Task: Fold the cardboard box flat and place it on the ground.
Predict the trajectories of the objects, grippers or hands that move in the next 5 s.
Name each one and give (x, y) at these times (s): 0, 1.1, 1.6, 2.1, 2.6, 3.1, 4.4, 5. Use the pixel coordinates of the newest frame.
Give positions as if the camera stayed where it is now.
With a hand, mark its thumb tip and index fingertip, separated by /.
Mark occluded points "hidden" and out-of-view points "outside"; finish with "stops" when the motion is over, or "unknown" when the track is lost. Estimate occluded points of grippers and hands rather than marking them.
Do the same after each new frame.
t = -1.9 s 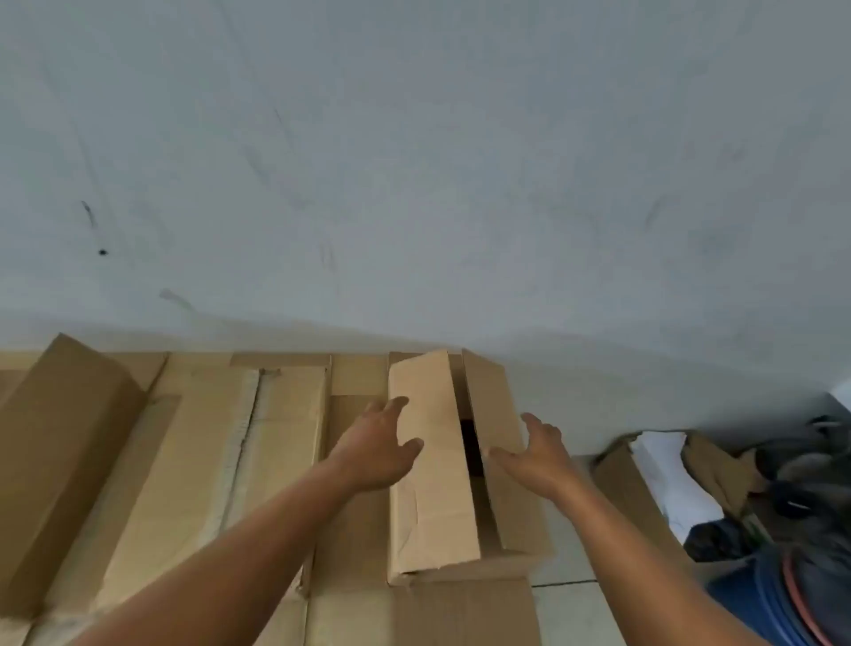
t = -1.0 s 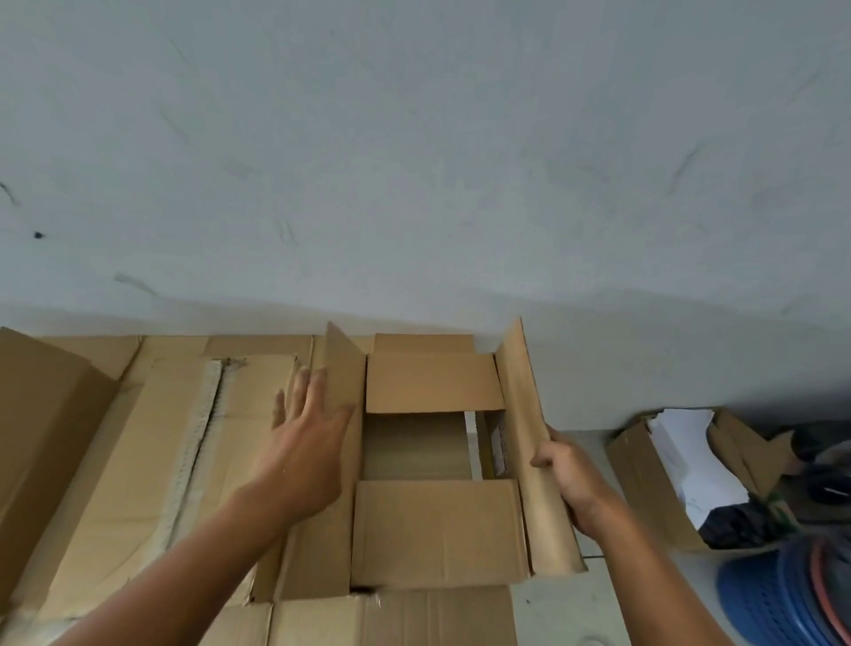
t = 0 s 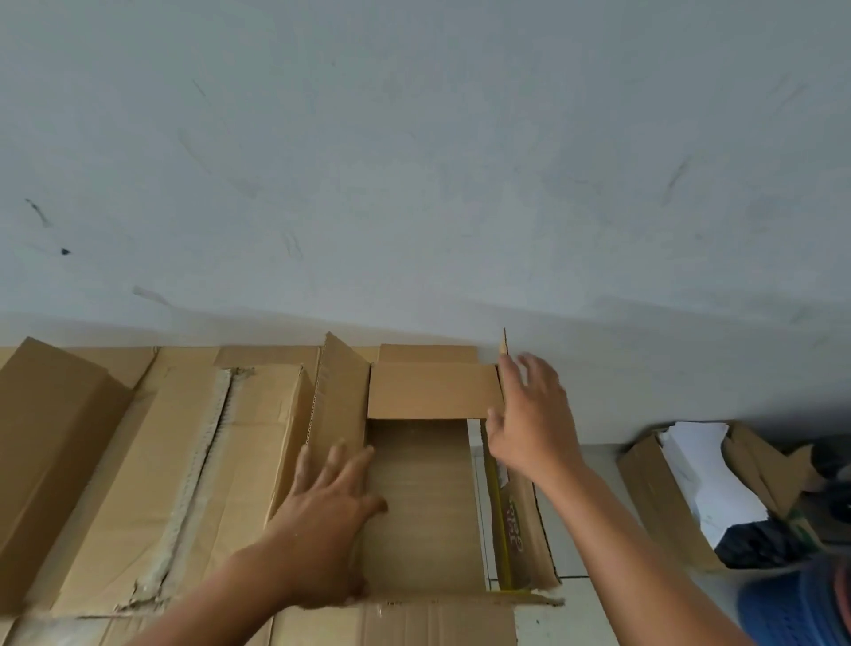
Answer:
plain brown cardboard box: (432, 486) (437, 466) (428, 458) (417, 467) (395, 472) (432, 460) (414, 508) (415, 513)
left hand: (370, 561)/(395, 492) (325, 538)/(354, 420) (341, 534)/(333, 406) (471, 453)/(440, 349) (373, 385)/(390, 330) (343, 386)/(342, 338) (402, 494)/(399, 461) (402, 496)/(388, 459)
right hand: (489, 411)/(500, 357) (503, 360)/(523, 344) (556, 296)/(558, 286) (492, 239)/(515, 218) (553, 318)/(542, 321) (586, 370)/(519, 394) (408, 502)/(411, 469) (462, 484)/(484, 460)

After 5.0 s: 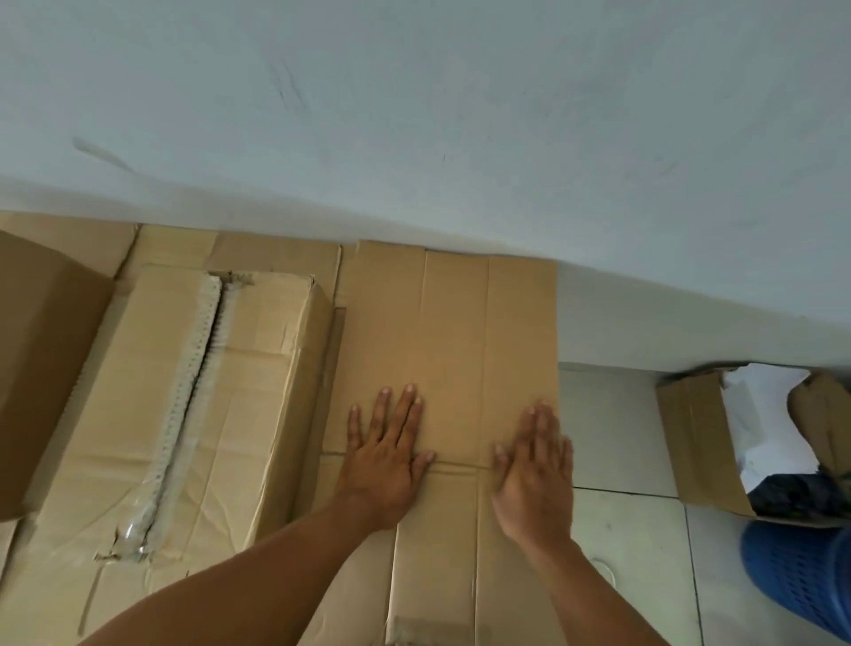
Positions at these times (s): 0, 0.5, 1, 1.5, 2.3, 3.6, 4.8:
plain brown cardboard box: (441, 464) (438, 483) (441, 537) outside outside outside outside
left hand: (428, 449)/(415, 399) (386, 460)/(363, 412) (351, 460)/(342, 414) outside/(24, 515) outside outside outside
right hand: (503, 443)/(532, 414) (541, 469)/(540, 473) (570, 482)/(562, 479) (407, 546)/(402, 571) outside outside (12, 435)/(17, 415)

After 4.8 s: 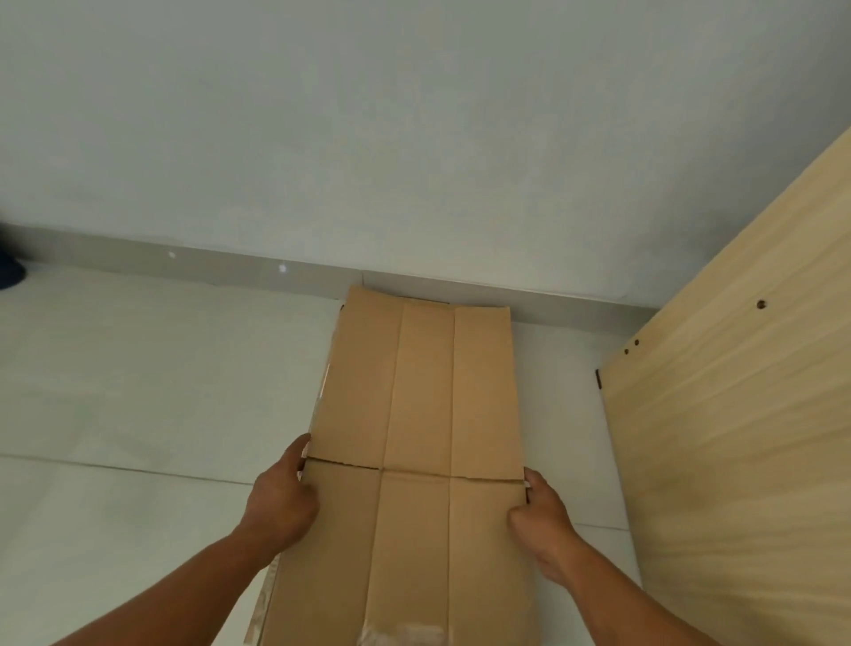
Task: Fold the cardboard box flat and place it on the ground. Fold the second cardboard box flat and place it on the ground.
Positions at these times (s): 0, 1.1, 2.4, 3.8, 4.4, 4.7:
plain brown cardboard box: (415, 473) (393, 483) (406, 475) hidden hidden hidden
left hand: (307, 481)/(314, 429) (341, 547)/(295, 451) (357, 586)/(368, 469) unknown
right hand: (524, 520)/(502, 472) (463, 560)/(495, 467) (450, 580)/(445, 486) unknown

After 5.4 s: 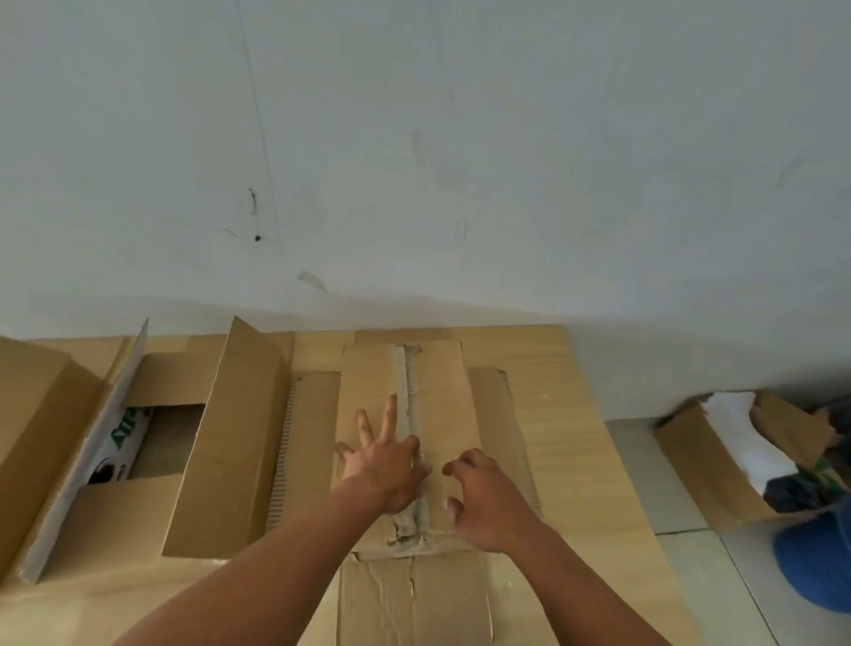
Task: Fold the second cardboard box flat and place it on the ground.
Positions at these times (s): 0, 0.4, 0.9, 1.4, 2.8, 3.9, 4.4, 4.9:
taped cardboard box with yellow printed inside: (410, 446) (401, 449) (397, 447) (417, 447) (434, 441) (466, 416) (462, 415) (431, 424)
left hand: (431, 458)/(417, 443) (375, 435)/(376, 416) (345, 464)/(358, 423) (415, 473)/(385, 445) (444, 509)/(383, 413) (447, 463)/(416, 458) (472, 403)/(415, 344) (434, 387)/(425, 337)
right hand: (445, 495)/(444, 462) (400, 470)/(401, 426) (448, 405)/(457, 409) (499, 416)/(493, 387) (454, 355)/(438, 334) (553, 361)/(540, 300) (527, 320)/(514, 287) (447, 345)/(449, 329)

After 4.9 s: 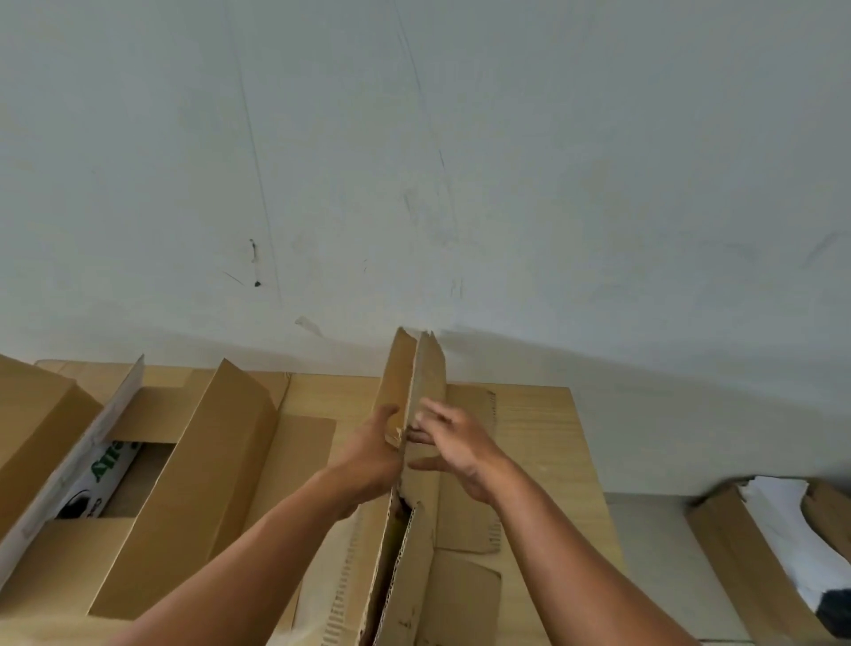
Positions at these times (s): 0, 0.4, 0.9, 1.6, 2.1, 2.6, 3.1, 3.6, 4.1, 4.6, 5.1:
taped cardboard box with yellow printed inside: (403, 493) (401, 496) (435, 483) (453, 520) (432, 534) (425, 539) (425, 537) (426, 540) (420, 545) (314, 526) outside
left hand: (399, 457)/(400, 400) (414, 462)/(414, 437) (419, 427)/(439, 399) (372, 465)/(376, 452) (377, 509)/(339, 467) (418, 546)/(409, 503) (421, 526)/(411, 485) (373, 523)/(329, 494) (352, 516)/(341, 513) (209, 498)/(200, 499) outside
right hand: (418, 413)/(428, 393) (439, 468)/(429, 456) (531, 456)/(501, 470) (540, 477)/(530, 483) (481, 513)/(510, 476) (425, 540)/(423, 507) (439, 536)/(446, 501) (477, 533)/(523, 515) (498, 519)/(504, 507) (429, 486)/(432, 482) outside

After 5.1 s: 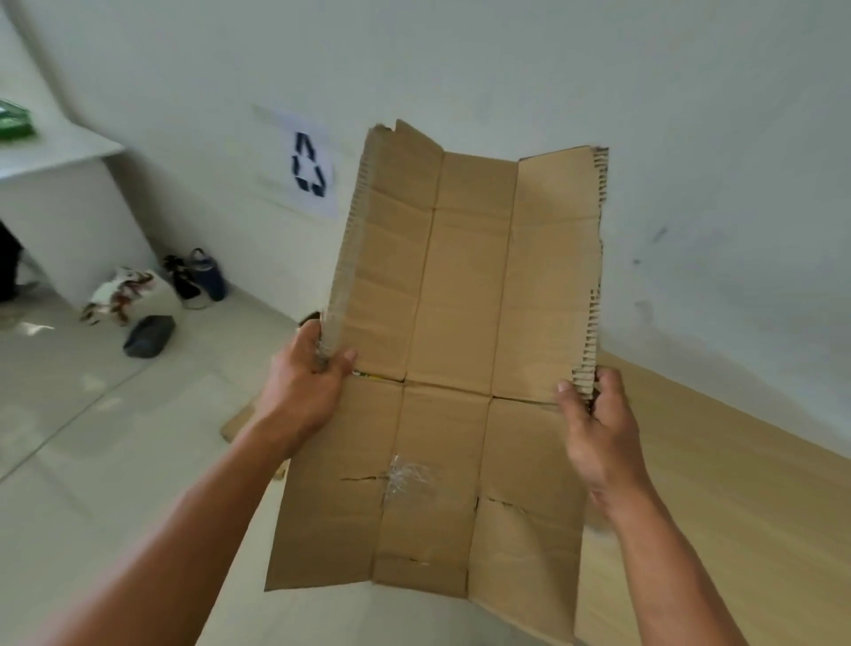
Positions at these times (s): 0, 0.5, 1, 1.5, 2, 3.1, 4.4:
taped cardboard box with yellow printed inside: (445, 389) (217, 310) (181, 282) (196, 318) (259, 381) (288, 398) (250, 337)
left hand: (356, 339)/(352, 330) (141, 282)/(135, 274) (135, 256)/(131, 250) (177, 297)/(179, 300) (241, 362)/(246, 360) (267, 400)/(276, 373) (232, 340)/(247, 335)
right hand: (562, 377)/(565, 377) (277, 290)/(288, 279) (215, 288)/(241, 267) (225, 339)/(248, 328) (282, 412)/(298, 400) (309, 416)/(329, 403) (256, 369)/(274, 364)

